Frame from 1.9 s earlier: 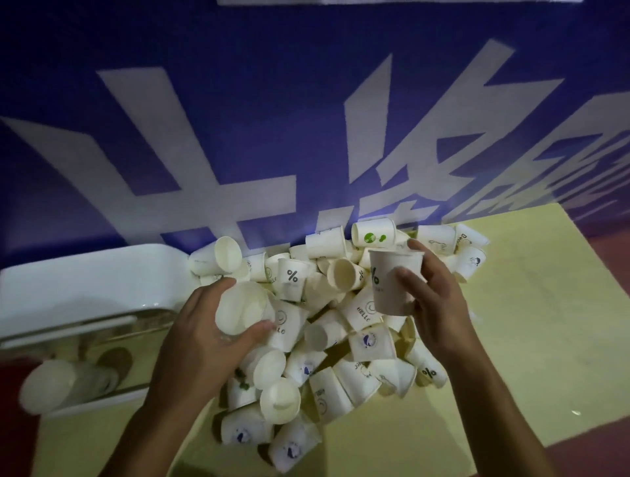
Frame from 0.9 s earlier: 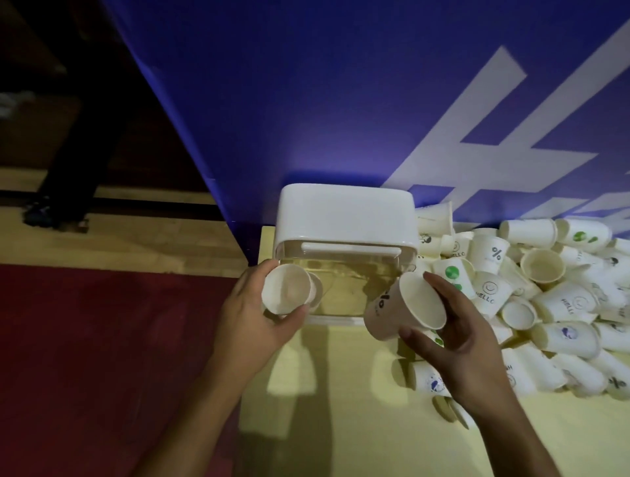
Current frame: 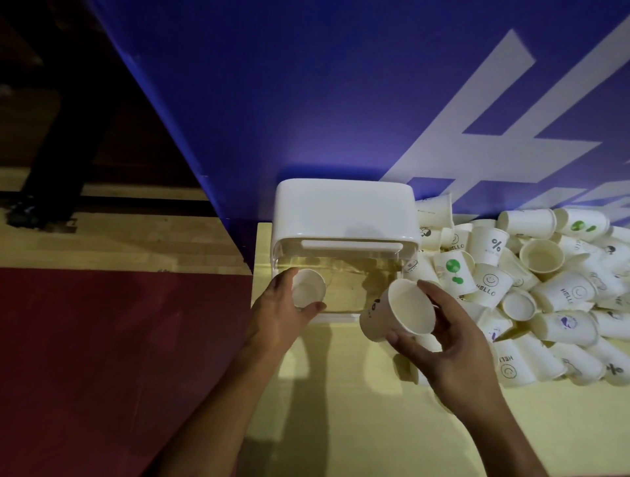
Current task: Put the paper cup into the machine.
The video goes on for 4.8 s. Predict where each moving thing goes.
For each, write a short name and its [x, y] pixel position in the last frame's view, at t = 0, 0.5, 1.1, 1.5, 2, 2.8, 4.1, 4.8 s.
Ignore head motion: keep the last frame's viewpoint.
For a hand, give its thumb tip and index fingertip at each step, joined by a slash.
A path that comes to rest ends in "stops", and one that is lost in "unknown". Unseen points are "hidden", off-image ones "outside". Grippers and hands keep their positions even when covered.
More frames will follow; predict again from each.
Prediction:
paper cup with percent sign: [398, 312] [309, 285] [303, 289] [304, 289] [304, 289] hidden hidden hidden
white paper cup: [434, 211] [434, 211] [434, 211] [434, 211] [443, 225] [422, 213] [406, 250] [281, 286]
paper cup with black print: outside outside outside outside outside outside [612, 266] [388, 281]
left hand: [324, 302]/[296, 266] [273, 280]/[280, 263] [285, 288]/[289, 268] [298, 276]/[297, 259] [482, 252]/[478, 205] [461, 223]/[457, 199] [476, 275]/[438, 224] [305, 314]/[271, 270]
right hand: [390, 341]/[415, 286] [294, 305]/[324, 262] [290, 307]/[314, 266] [350, 295]/[368, 263] [592, 309]/[601, 289] outside [598, 286]/outside [368, 315]/[396, 257]

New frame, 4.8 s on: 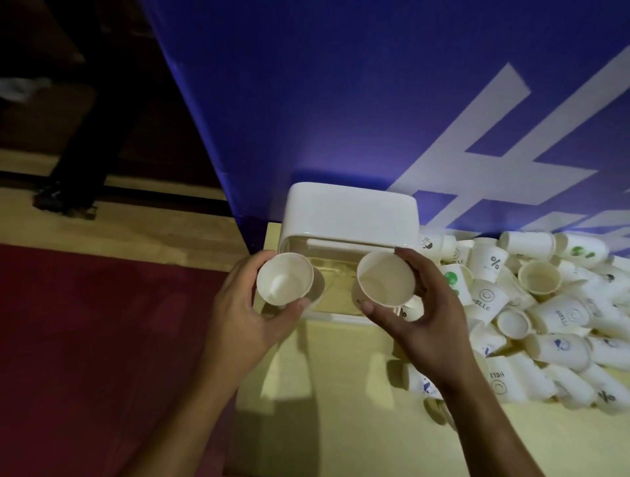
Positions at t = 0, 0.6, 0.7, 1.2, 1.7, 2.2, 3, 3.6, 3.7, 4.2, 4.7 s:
white paper cup: [285, 279] [307, 278] [305, 277] [306, 285] [294, 284] hidden hidden hidden hidden hidden hidden
paper cup with black print: [384, 280] [395, 304] [397, 305] [384, 304] [324, 276] [311, 281] [308, 283] [313, 262] [313, 255] stops
stack of white paper cups: [314, 285] hidden hidden hidden hidden hidden hidden [311, 277] [311, 271] [312, 264] [313, 264]
left hand: [305, 304]/[278, 260] [319, 296]/[298, 260] [318, 294]/[295, 260] [320, 303]/[297, 269] [292, 295]/[287, 265] [285, 274]/[295, 260] [292, 281]/[297, 267] [300, 267]/[306, 271] [301, 258]/[307, 268] [306, 253]/[305, 257] [336, 296]/[324, 276]
right hand: [363, 308]/[392, 258] [378, 330]/[404, 278] [379, 331]/[405, 280] [364, 327]/[391, 282] [307, 296]/[337, 257] [290, 300]/[319, 262] [290, 302]/[324, 261] [299, 277]/[318, 263] [300, 266]/[319, 265] [305, 257]/[322, 266] [360, 305]/[386, 282]

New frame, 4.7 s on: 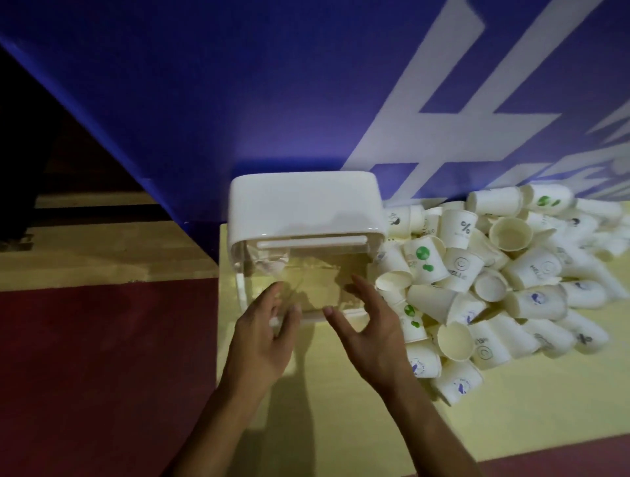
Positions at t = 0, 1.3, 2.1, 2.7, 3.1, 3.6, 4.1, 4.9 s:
paper cup with green globes: [424, 260] [500, 231] [464, 267] [276, 310] [276, 287] [276, 296] hidden hidden
paper cup with bear drawing: hidden [558, 253] [590, 250] [375, 304] [366, 309] [357, 305] [279, 293] [274, 297]
left hand: [297, 302]/[283, 279] [528, 239]/[497, 218] [497, 293]/[459, 245] [295, 331]/[268, 287] [292, 304]/[267, 265] [293, 312]/[268, 274] [245, 285]/[249, 271] [253, 299]/[261, 278]
right hand: [326, 307]/[352, 274] [563, 284]/[577, 249] [590, 261]/[615, 228] [367, 330]/[385, 277] [351, 334]/[372, 284] [343, 331]/[363, 283] [264, 317]/[283, 270] [258, 319]/[275, 277]

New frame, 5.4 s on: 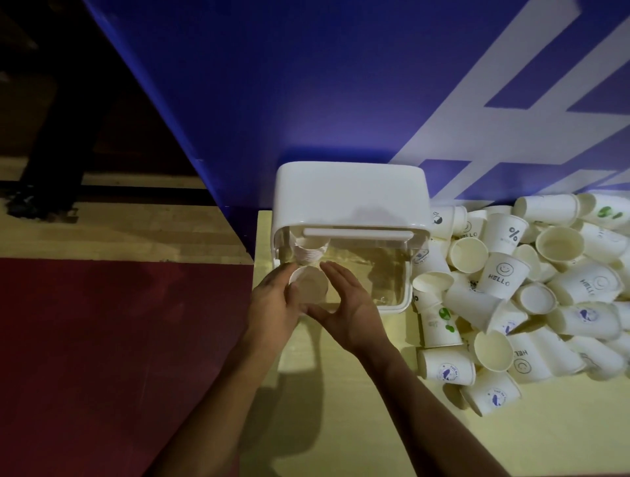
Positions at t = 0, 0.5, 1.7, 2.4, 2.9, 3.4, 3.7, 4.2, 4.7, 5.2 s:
white paper cup: [546, 208] [546, 208] [549, 210] [591, 217] [593, 217] [574, 222] [569, 234] [415, 277] [298, 290] [306, 283]
paper cup with green globes: [603, 209] [603, 209] [603, 209] [607, 208] [607, 204] outside outside [524, 265] [389, 282] [385, 290]
left hand: [293, 283]/[298, 262] [505, 284]/[506, 247] [545, 230]/[558, 199] [596, 243]/[595, 192] [595, 228]/[600, 198] [592, 243]/[567, 203] [602, 249]/[547, 209] [442, 304]/[398, 251] [315, 316]/[284, 267] [322, 304]/[300, 262]
right hand: [301, 306]/[324, 263] [534, 308]/[544, 284] outside [603, 218]/[620, 196] [603, 208]/[617, 196] outside outside [503, 289]/[530, 237] [375, 304]/[398, 261] [370, 312]/[394, 270]

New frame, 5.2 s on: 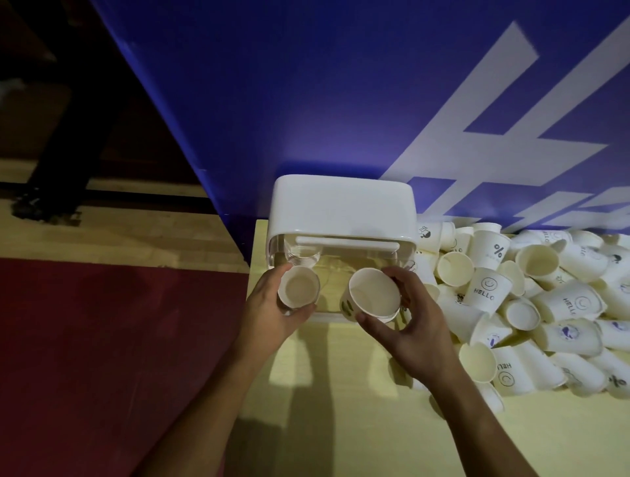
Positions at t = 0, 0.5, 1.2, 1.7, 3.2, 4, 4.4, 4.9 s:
paper cup with green globes: [371, 296] [360, 295] [303, 285] [300, 289] hidden hidden hidden hidden
left hand: [313, 309]/[294, 268] [314, 311]/[293, 271] [284, 278]/[290, 266] [281, 290]/[290, 272] outside outside outside outside
right hand: [357, 316]/[381, 277] [346, 317]/[371, 279] [289, 303]/[311, 270] [286, 307]/[310, 269] outside outside outside outside

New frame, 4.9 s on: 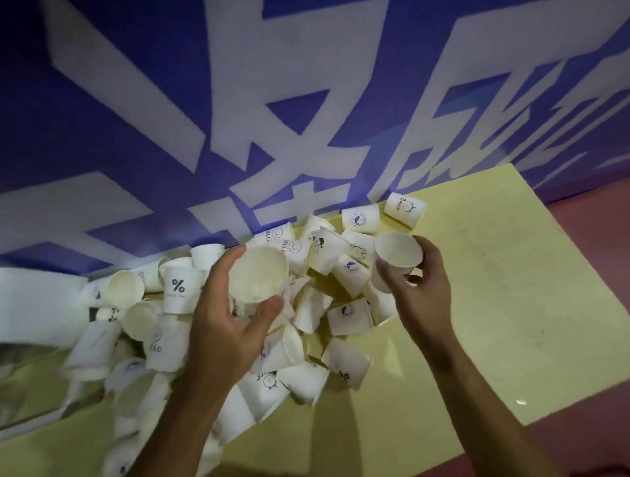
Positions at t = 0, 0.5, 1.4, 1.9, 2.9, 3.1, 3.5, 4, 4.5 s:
paper cup with bear drawing: [258, 276] outside outside outside hidden hidden hidden hidden hidden
paper cup with cartoon figure: [396, 260] outside outside outside outside outside outside outside hidden
left hand: [282, 294]/[245, 252] outside outside outside outside outside outside outside [307, 290]/[304, 247]
right hand: [384, 260]/[408, 239] outside outside outside outside outside outside outside/[30, 391] [360, 362]/[384, 333]

